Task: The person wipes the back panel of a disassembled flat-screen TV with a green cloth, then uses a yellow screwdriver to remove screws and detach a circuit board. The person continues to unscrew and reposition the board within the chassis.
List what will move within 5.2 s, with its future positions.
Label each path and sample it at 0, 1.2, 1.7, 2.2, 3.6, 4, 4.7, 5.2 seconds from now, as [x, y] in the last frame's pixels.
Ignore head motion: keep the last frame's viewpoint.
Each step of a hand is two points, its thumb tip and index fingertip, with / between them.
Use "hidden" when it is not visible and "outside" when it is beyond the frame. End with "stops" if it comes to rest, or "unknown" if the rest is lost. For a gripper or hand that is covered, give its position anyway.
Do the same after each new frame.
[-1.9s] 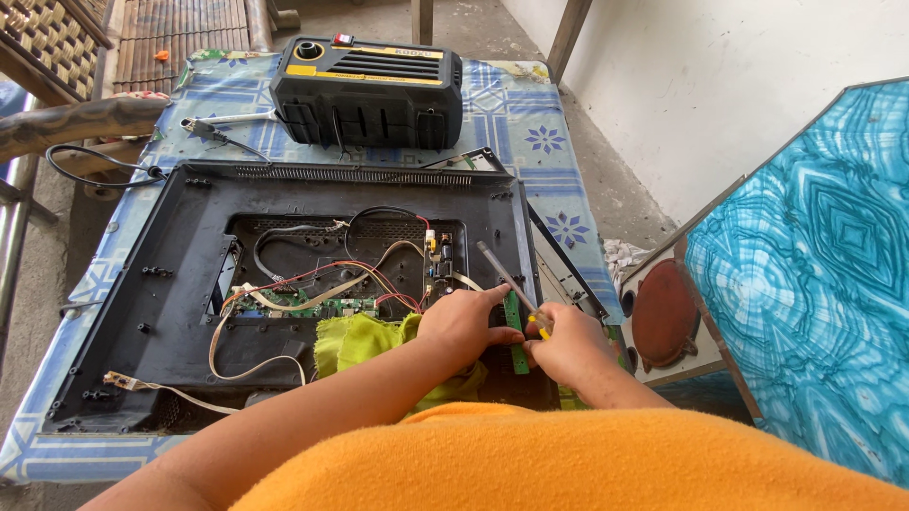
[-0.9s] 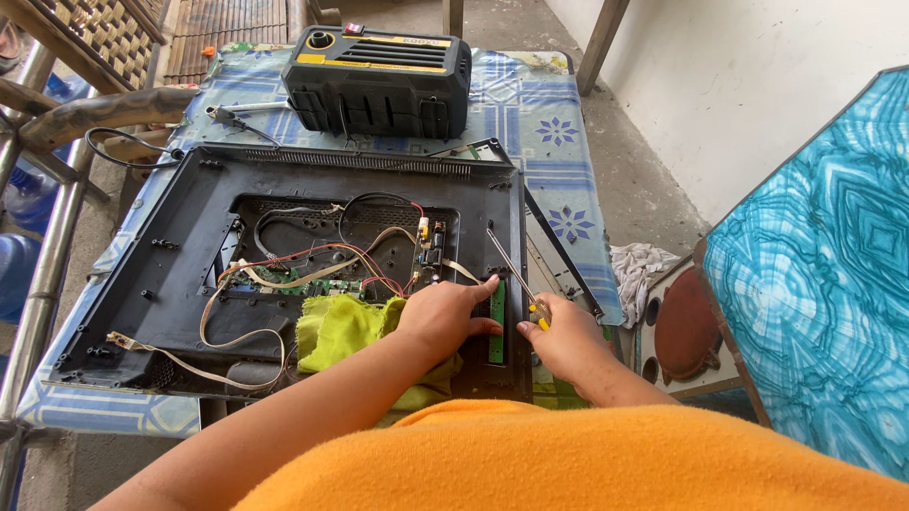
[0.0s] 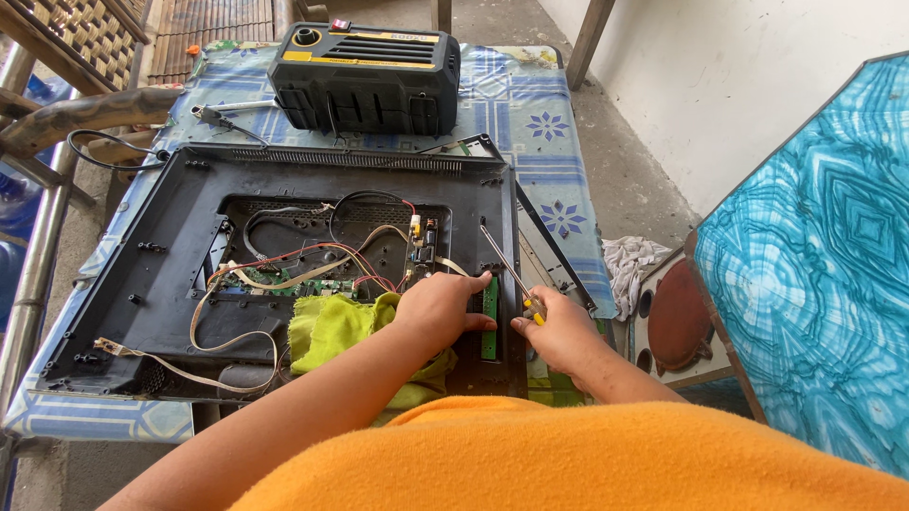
yellow-handled screwdriver: [518, 282] [520, 281] [517, 281] [516, 279] [515, 277] [516, 278] [523, 281] [494, 268]
left hand: [493, 328]/[489, 275] [496, 326]/[485, 277] [492, 328]/[477, 280] [500, 335]/[464, 340] [492, 329]/[468, 334] [492, 333]/[471, 328] stops
right hand: [514, 323]/[528, 299] [513, 321]/[525, 300] [511, 322]/[526, 297] [510, 321]/[522, 300] [509, 317]/[520, 301] [509, 318]/[520, 301] [512, 320]/[520, 304] [508, 307]/[490, 283]

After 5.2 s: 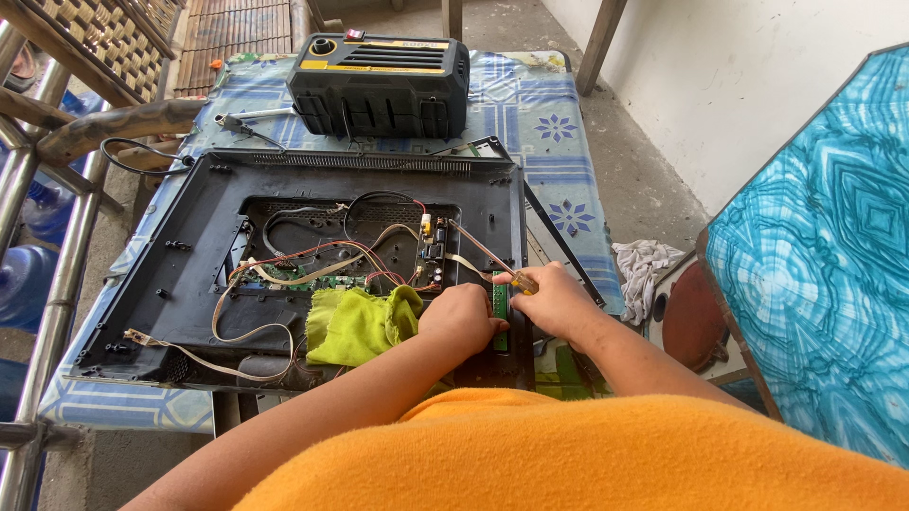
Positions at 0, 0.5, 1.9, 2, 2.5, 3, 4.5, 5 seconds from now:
yellow-handled screwdriver: [503, 265] [500, 264] [579, 258] [574, 273] [568, 279] [567, 279] [584, 258] [579, 261]
left hand: [504, 330]/[481, 323] [493, 311]/[483, 309] [453, 255]/[492, 293] [454, 256]/[493, 292] [454, 256]/[495, 295] [456, 256]/[495, 294] [463, 272]/[494, 292] [464, 274]/[494, 293]
right hand: [517, 304]/[499, 280] [520, 305]/[492, 282] [610, 228]/[611, 231] [603, 244]/[606, 246] [599, 254]/[602, 256] [597, 256]/[600, 256] [615, 233]/[621, 233] [605, 234]/[611, 234]

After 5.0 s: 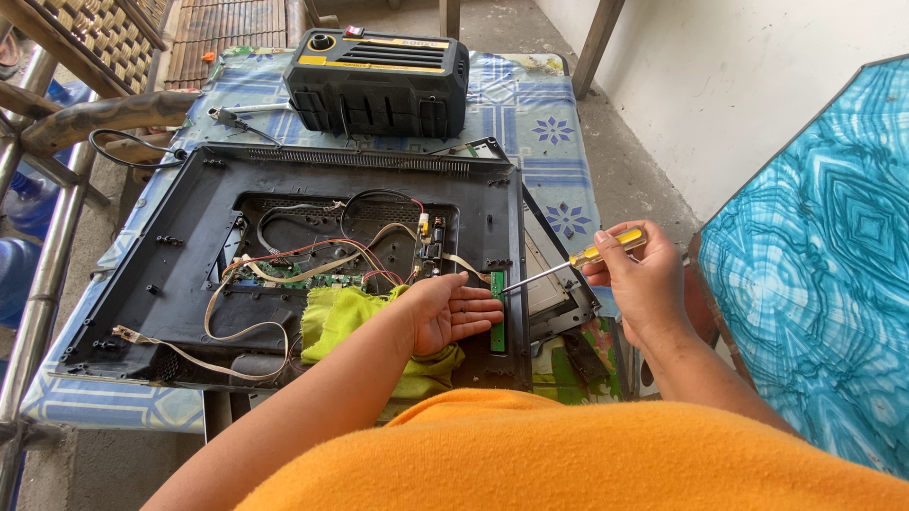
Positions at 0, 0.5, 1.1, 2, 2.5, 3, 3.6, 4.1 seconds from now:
yellow-handled screwdriver: [574, 261] [557, 250] [517, 240] [508, 230] [502, 232] [502, 234] [514, 240] [508, 232]
left hand: [458, 274]/[488, 293] [460, 273]/[488, 293] [472, 265]/[487, 279] [500, 283]/[497, 269] [496, 291]/[496, 275] [489, 290]/[498, 271] [486, 287]/[496, 265] [495, 289]/[496, 276]
right hand: [599, 235]/[605, 235] [566, 229]/[572, 223] [480, 228]/[534, 223] [510, 227]/[512, 206] [484, 226]/[514, 206] [510, 218]/[489, 206] [489, 218]/[545, 210] [512, 238]/[499, 206]

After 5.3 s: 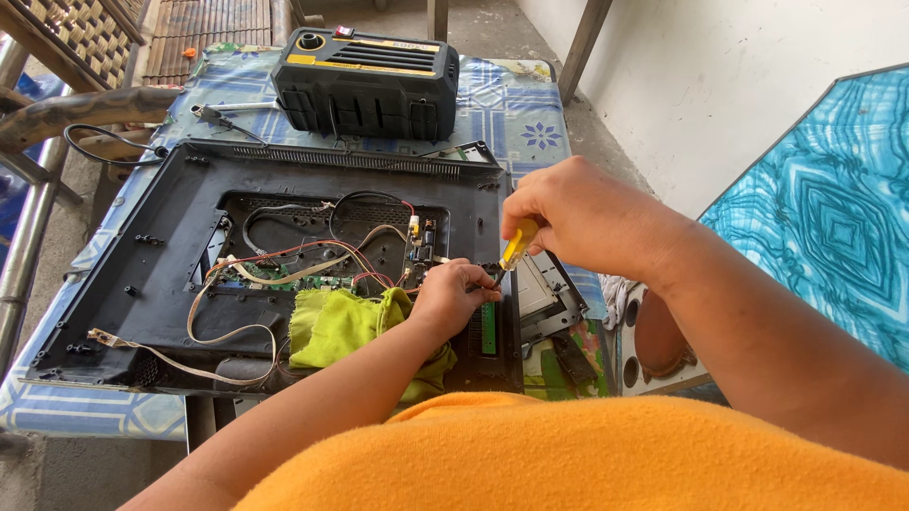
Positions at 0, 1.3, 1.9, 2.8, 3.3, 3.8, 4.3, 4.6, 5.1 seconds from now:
yellow-handled screwdriver: [513, 253] [517, 237] [522, 244] [514, 243] [519, 251] [523, 236] [520, 247] [513, 251] [517, 245]
right hand: [522, 251]/[504, 235] [534, 214]/[523, 203] [527, 243]/[515, 219] [529, 226]/[516, 215] [507, 224]/[560, 228] [501, 253]/[504, 198] [516, 241]/[546, 232] [508, 240]/[554, 234] [518, 250]/[516, 225]

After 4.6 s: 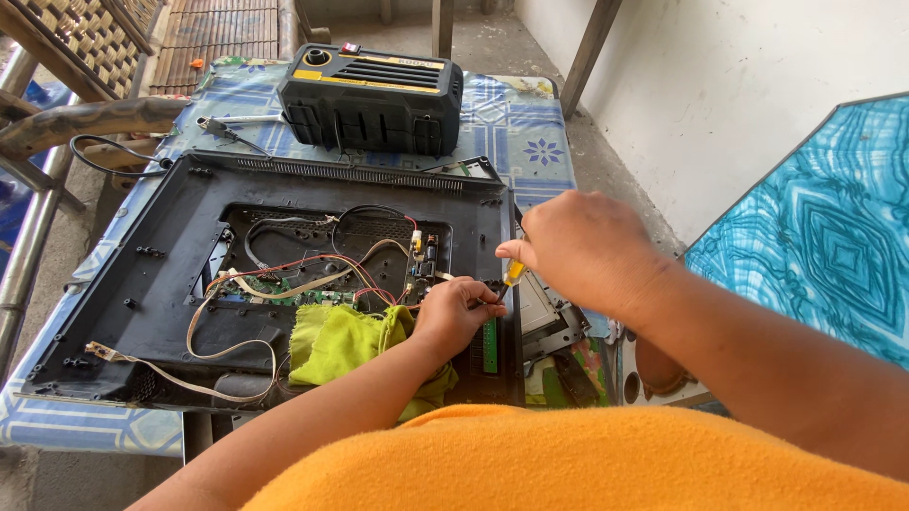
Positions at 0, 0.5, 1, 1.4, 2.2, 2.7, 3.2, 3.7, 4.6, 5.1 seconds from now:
left hand: [503, 314]/[494, 304] [503, 313]/[495, 303] [501, 313]/[491, 305] [500, 316]/[493, 306] [499, 319]/[495, 301] [492, 315]/[492, 301] [449, 298]/[463, 275] [480, 279]/[498, 279] [495, 312]/[500, 295] [495, 311]/[496, 301]
right hand: [509, 260]/[554, 255] [518, 272]/[517, 246] [504, 262]/[560, 259] [539, 260]/[526, 242] [503, 251]/[576, 268] [534, 270]/[525, 253] [515, 255]/[578, 256] [505, 239]/[581, 261] [509, 249]/[556, 245] [522, 262]/[505, 230]

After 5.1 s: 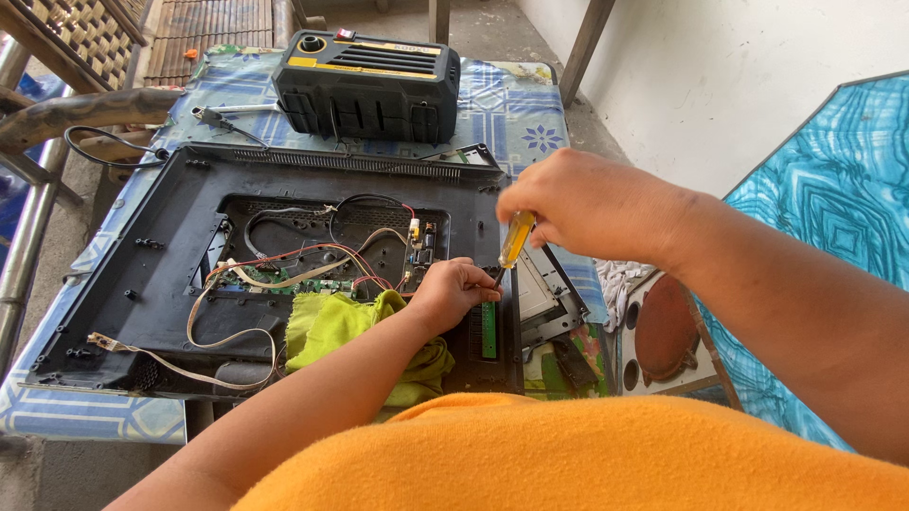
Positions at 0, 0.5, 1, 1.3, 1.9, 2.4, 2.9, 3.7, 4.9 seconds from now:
yellow-handled screwdriver: [513, 247] [510, 258] [513, 263] [514, 247] [513, 266] [575, 260] [549, 252] [480, 280] [429, 315]
lime green cloth: [358, 341] [358, 341] [358, 341] [358, 341] [358, 341] [358, 341] [358, 341] [300, 331] [282, 336]
left hand: [495, 298]/[496, 288] [494, 301]/[497, 289] [501, 309]/[497, 295] [495, 301]/[493, 290] [479, 284]/[470, 250] [449, 290]/[467, 278] [396, 262]/[397, 255] [368, 361]/[378, 348] [376, 370]/[383, 354]
right hand: [521, 245]/[503, 214] [505, 247]/[558, 232] [511, 252]/[524, 245] [511, 266]/[489, 218] [506, 240]/[557, 257] [602, 217]/[613, 240] [586, 225]/[592, 239] [508, 260]/[508, 260] [436, 337]/[444, 306]

